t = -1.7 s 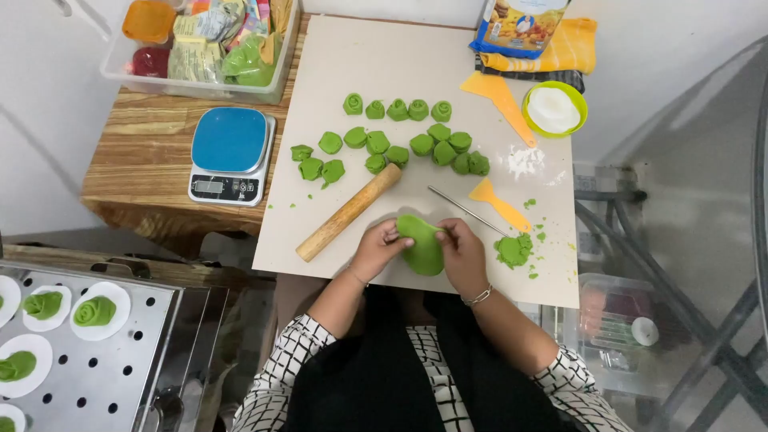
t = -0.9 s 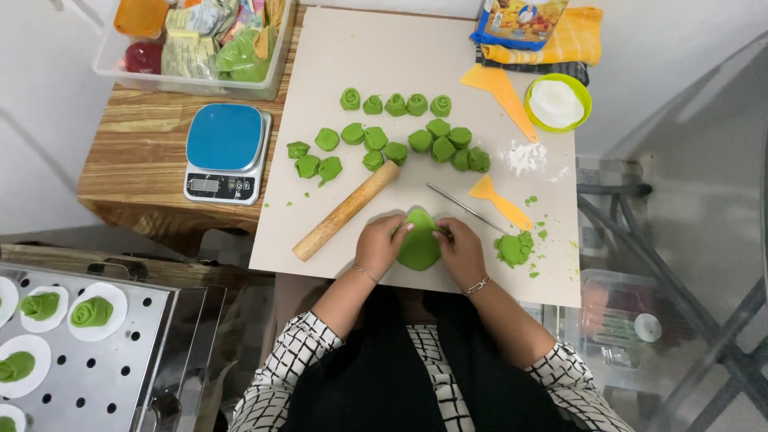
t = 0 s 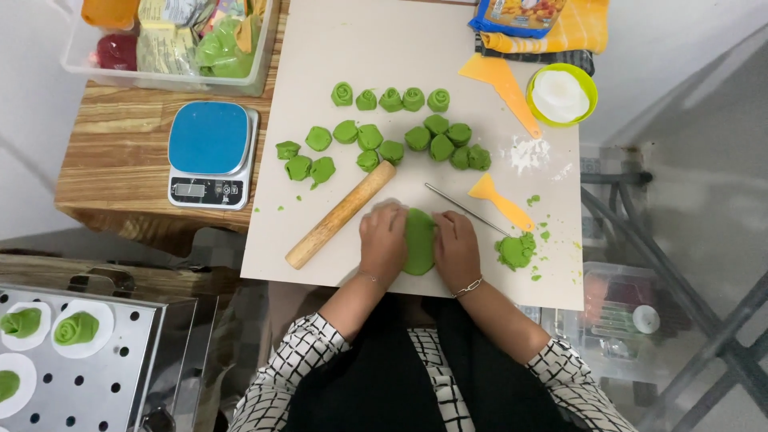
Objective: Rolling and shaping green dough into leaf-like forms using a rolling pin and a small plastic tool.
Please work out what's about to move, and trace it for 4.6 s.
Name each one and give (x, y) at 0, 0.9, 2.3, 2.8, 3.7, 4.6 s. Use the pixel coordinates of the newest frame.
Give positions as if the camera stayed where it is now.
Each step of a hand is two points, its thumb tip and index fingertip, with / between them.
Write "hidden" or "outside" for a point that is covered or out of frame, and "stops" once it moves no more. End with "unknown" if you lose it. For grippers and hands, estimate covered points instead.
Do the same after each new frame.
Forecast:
wooden rolling pin: (341, 215) (341, 215) (421, 242) (417, 250) (416, 249) (415, 237)
thin metal rod: (466, 209) (468, 208) (478, 198) stops
left hand: (401, 225)/(406, 213) (414, 242)/(399, 218) (404, 230)/(383, 202) (399, 254)/(380, 218) (396, 257)/(381, 221) (396, 231)/(379, 203)
right hand: (438, 227)/(435, 215) (439, 225)/(443, 201) (448, 229)/(453, 207) (450, 252)/(457, 224) (449, 250)/(459, 224) (445, 229)/(456, 202)

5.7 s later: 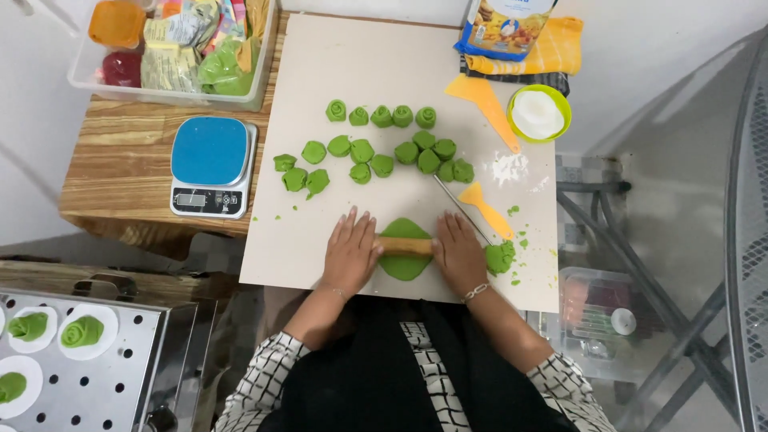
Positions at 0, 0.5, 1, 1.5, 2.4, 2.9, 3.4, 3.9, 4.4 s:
left hand: (386, 246)/(374, 221) (387, 228)/(372, 205) (379, 280)/(373, 248) (382, 265)/(374, 232) (378, 279)/(371, 245) (382, 245)/(371, 215) (381, 250)/(370, 214) (371, 275)/(372, 253) (385, 250)/(375, 227)
right hand: (432, 241)/(440, 218) (434, 221)/(444, 201) (431, 273)/(439, 245) (431, 259)/(440, 232) (429, 271)/(441, 240) (432, 233)/(441, 210) (433, 234)/(443, 210) (431, 281)/(441, 248) (428, 264)/(440, 230)

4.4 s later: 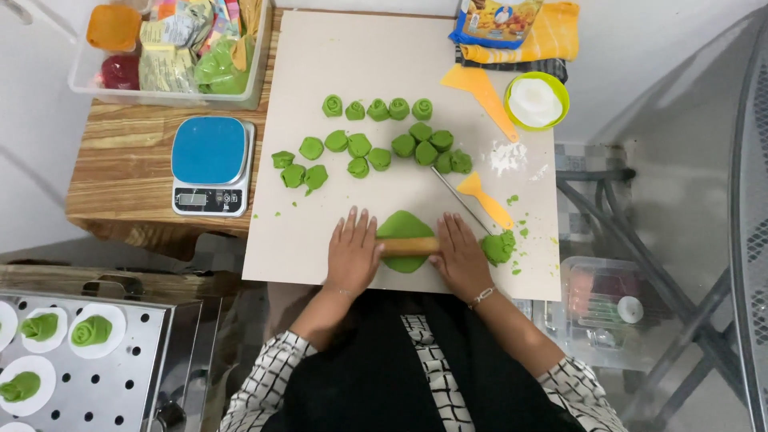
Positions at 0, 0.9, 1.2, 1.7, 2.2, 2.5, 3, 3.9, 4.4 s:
wooden rolling pin: (402, 246) (401, 253) (399, 231) (400, 261) (399, 242) (399, 260) (398, 257) (397, 272) (395, 267)
left hand: (385, 243)/(374, 221) (385, 260)/(371, 229) (381, 217)/(366, 193) (381, 286)/(373, 249) (383, 247)/(373, 220) (381, 287)/(372, 249) (375, 278)/(371, 244) (371, 313)/(369, 277) (367, 292)/(368, 260)
right hand: (428, 256)/(439, 222) (433, 267)/(444, 237) (430, 219)/(441, 194) (428, 293)/(439, 256) (430, 257)/(438, 222) (428, 300)/(438, 257) (434, 290)/(438, 253) (438, 327)/(441, 288) (433, 309)/(440, 271)

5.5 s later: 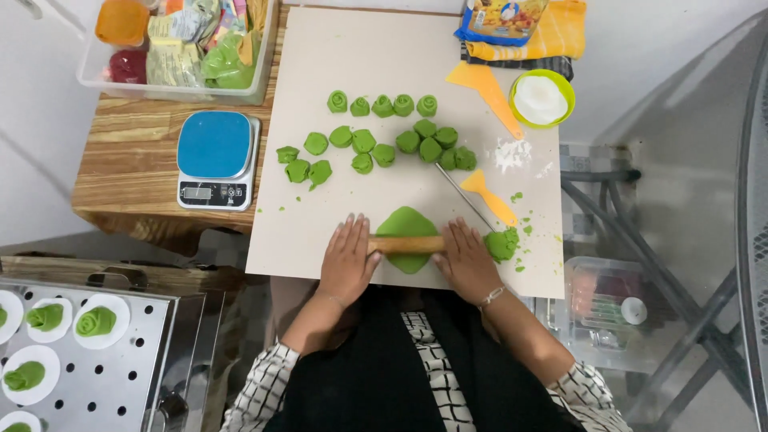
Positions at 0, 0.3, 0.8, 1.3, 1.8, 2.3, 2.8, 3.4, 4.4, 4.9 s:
wooden rolling pin: (401, 244) (402, 251) (401, 228) (400, 253) (400, 236) (401, 227) (403, 251) (401, 250) (400, 224) (400, 246)
left hand: (382, 252)/(368, 222) (383, 271)/(368, 235) (383, 218)/(364, 192) (382, 276)/(370, 239) (386, 243)/(369, 209) (387, 222)/(367, 194) (385, 274)/(373, 235) (385, 277)/(371, 239) (384, 227)/(369, 201) (381, 278)/(369, 239)
right hand: (432, 257)/(445, 229) (433, 274)/(446, 237) (431, 216)/(447, 191) (432, 280)/(443, 241) (431, 234)/(440, 206) (432, 218)/(443, 190) (432, 272)/(441, 236) (435, 269)/(442, 236) (436, 215)/(444, 189) (432, 265)/(439, 233)

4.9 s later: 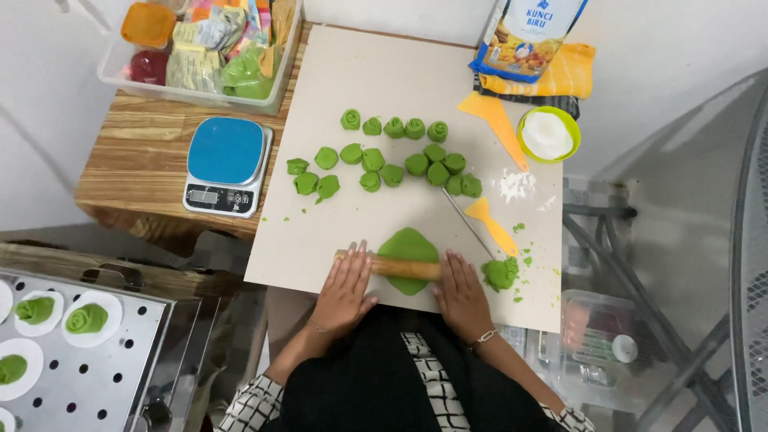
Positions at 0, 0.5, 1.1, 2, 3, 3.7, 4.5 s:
wooden rolling pin: (401, 268) (402, 253) (403, 241) (400, 247) (401, 257) stops
left hand: (380, 298)/(371, 258) (386, 270)/(375, 234) (387, 244)/(374, 215) (386, 260)/(373, 227) (382, 280)/(372, 244) (380, 287)/(370, 250) (380, 274)/(371, 238)
right hand: (431, 289)/(441, 257) (435, 258)/(446, 230) (438, 225)/(450, 203) (435, 242)/(446, 217) (437, 263)/(447, 236) (437, 268)/(447, 240) (433, 258)/(445, 231)

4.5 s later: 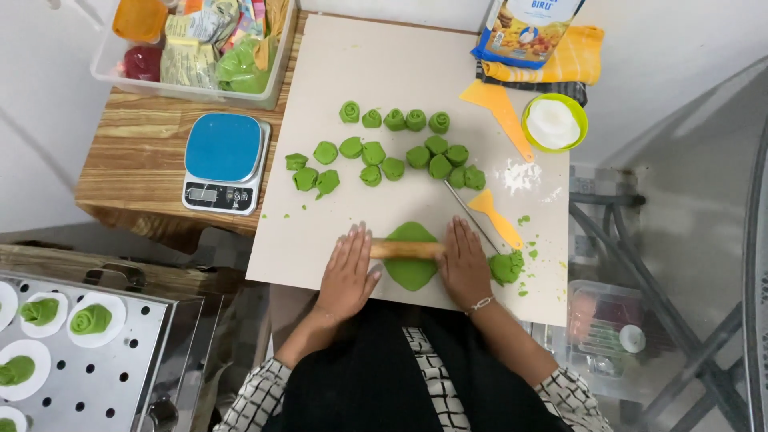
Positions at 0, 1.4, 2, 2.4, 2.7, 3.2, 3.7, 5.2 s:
wooden rolling pin: (401, 250) (400, 257) (402, 265) (406, 244) (405, 266) (407, 251) (405, 273) (404, 261)
left hand: (382, 271)/(371, 235) (373, 289)/(364, 254) (370, 293)/(368, 268) (382, 223)/(380, 216) (386, 264)/(375, 234) (388, 234)/(375, 207) (383, 285)/(376, 247) (385, 264)/(372, 228)
right hand: (435, 253)/(448, 225) (436, 282)/(445, 249) (438, 297)/(448, 262) (443, 225)/(449, 202) (439, 274)/(444, 247) (446, 238)/(452, 213) (443, 283)/(448, 257) (443, 256)/(454, 235)

